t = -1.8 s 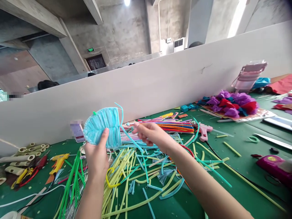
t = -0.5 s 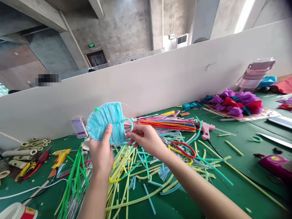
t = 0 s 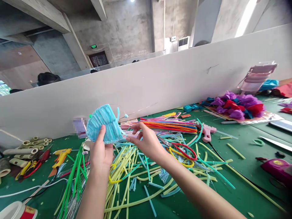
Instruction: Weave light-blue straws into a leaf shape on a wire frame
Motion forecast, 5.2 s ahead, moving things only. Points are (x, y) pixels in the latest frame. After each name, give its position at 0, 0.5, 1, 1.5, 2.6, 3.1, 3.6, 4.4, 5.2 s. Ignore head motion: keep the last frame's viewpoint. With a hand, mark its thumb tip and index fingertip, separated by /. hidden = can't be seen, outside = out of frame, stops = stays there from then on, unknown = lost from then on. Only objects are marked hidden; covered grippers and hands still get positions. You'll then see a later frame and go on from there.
light-blue woven leaf on wire frame: (104, 125) (108, 125) (110, 125) (123, 132) (141, 144) (143, 145) (138, 167) (130, 169) (124, 144)
left hand: (105, 126)/(102, 123) (106, 127)/(104, 122) (109, 126)/(107, 121) (119, 128)/(121, 125) (137, 139)/(137, 142) (140, 139)/(139, 140) (131, 137)/(133, 141) unknown
right hand: (126, 139)/(131, 130) (124, 157)/(128, 157) (124, 157)/(126, 154) (139, 128)/(138, 133) (140, 129)/(143, 134) (142, 124)/(146, 130) (141, 141)/(136, 137) (131, 153)/(131, 153) (139, 124)/(138, 125)

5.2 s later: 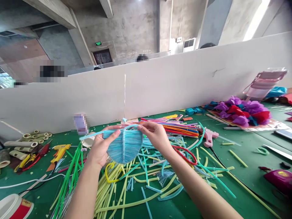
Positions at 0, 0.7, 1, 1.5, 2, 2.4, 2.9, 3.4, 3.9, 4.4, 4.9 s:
light-blue woven leaf on wire frame: (124, 144) (126, 150) (128, 151) (131, 144) (134, 134) (132, 133) (132, 133) (128, 132) (124, 129) (124, 129) (130, 134)
left hand: (121, 131)/(120, 127) (128, 132)/(124, 128) (129, 133)/(124, 126) (130, 133)/(127, 126) (134, 138)/(134, 135) (131, 136)/(131, 132) (130, 136)/(131, 131) (126, 134)/(126, 130) (122, 131)/(122, 128) (121, 130)/(120, 128) (139, 140)/(124, 116)
right hand: (140, 125)/(139, 126) (133, 135)/(131, 134) (132, 133)/(132, 133) (138, 126)/(138, 129) (143, 121)/(142, 125) (144, 123)/(142, 123) (143, 125)/(142, 125) (145, 125)/(141, 125) (147, 125)/(146, 121) (145, 126)/(145, 130) (139, 132)/(140, 134)

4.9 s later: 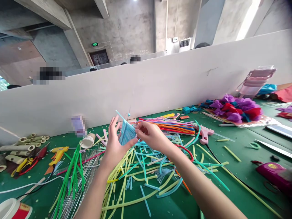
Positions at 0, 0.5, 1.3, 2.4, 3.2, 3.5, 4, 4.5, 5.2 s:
light-blue woven leaf on wire frame: (127, 133) (131, 139) (138, 154) (129, 147) (133, 142) (134, 150) (139, 149) (135, 148) (131, 147)
left hand: (136, 139)/(121, 116) (130, 135)/(134, 128) (133, 137)/(134, 138) (117, 133)/(117, 137) (121, 131)/(122, 130) (126, 136)/(126, 134) (130, 142)/(129, 138) (132, 137)/(128, 137) (128, 136)/(126, 135)
right hand: (136, 131)/(137, 134) (134, 134)/(133, 135) (139, 138)/(134, 139) (145, 128)/(146, 125) (141, 121)/(141, 123) (138, 124)/(141, 130) (139, 123)/(136, 125) (138, 123)/(140, 126) (141, 124)/(136, 123)

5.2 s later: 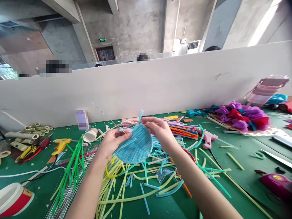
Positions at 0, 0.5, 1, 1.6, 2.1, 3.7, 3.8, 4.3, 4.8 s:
light-blue woven leaf on wire frame: (135, 144) (135, 145) (142, 138) (145, 135) (145, 133) (138, 163) (138, 162) (142, 167) (143, 168)
scissors with red and yellow handles: (184, 156) (184, 156) (184, 156) (184, 156) (184, 156) (181, 151) (180, 151) (180, 153) (170, 155)
left hand: (133, 134)/(130, 132) (133, 135)/(131, 133) (131, 130)/(133, 130) (129, 130)/(128, 130) (131, 129)/(129, 127) (132, 160)/(128, 152) (134, 159)/(130, 153) (134, 162)/(127, 159) (134, 165)/(131, 156)
right hand: (147, 122)/(142, 122) (144, 123)/(142, 130) (151, 116)/(151, 122) (157, 113)/(157, 120) (158, 113)/(158, 119) (175, 153)/(180, 147) (177, 151)/(180, 150) (175, 156)/(182, 148) (170, 163)/(178, 147)

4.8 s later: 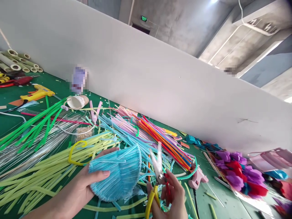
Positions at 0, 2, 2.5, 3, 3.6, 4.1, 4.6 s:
light-blue woven leaf on wire frame: (116, 174) (119, 173) (118, 173) (115, 178) (113, 180) (114, 184) (114, 186)
scissors with red and yellow handles: (159, 181) hidden hidden (153, 175) (150, 178) (151, 176) (151, 176)
left hand: (107, 166)/(110, 150) (107, 168)/(121, 153) (106, 171)/(119, 155) (108, 168)/(116, 152) (105, 167)/(111, 152) (108, 170)/(114, 156) (108, 170)/(116, 157)

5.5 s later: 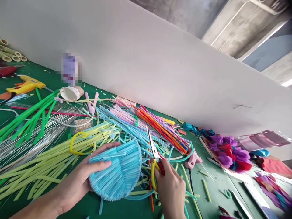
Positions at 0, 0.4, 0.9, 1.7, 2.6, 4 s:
light-blue woven leaf on wire frame: (115, 170) (115, 173) (115, 177) stops
scissors with red and yellow handles: (156, 160) (154, 168) (153, 182) stops
left hand: (110, 153)/(117, 143) (110, 157)/(120, 148) (112, 160)/(120, 152) stops
right hand: (156, 163)/(158, 167) (158, 165)/(157, 170) (137, 149)/(137, 153) (143, 153)/(140, 156) (140, 154)/(141, 159) (140, 153)/(142, 159)

